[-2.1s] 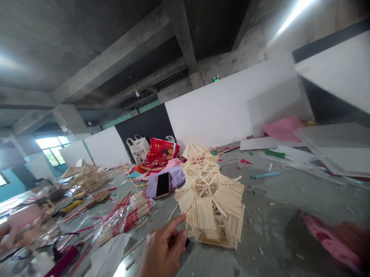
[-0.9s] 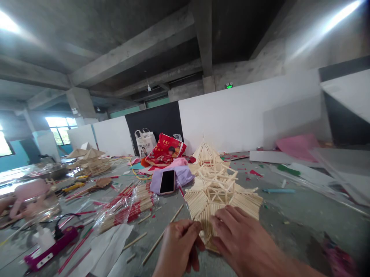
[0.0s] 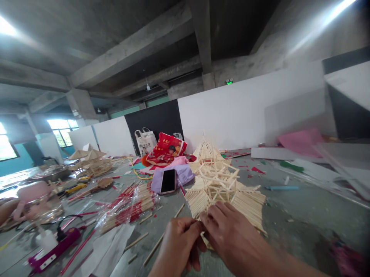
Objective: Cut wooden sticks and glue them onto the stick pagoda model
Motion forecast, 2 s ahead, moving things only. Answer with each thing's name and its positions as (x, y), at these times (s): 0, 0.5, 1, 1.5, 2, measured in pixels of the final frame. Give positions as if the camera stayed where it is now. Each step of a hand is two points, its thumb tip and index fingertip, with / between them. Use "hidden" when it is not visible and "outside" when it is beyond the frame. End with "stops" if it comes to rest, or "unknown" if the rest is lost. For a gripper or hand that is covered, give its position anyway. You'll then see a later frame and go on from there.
right hand: (208, 235)/(203, 224) (211, 229)/(207, 222) (213, 234)/(209, 228) (283, 245)/(266, 237) (293, 252)/(275, 243)

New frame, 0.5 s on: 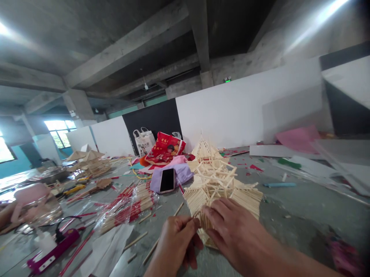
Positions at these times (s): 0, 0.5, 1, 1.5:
right hand: (209, 227)/(204, 220) (211, 232)/(207, 226) (279, 241)/(262, 233) (288, 248)/(271, 240)

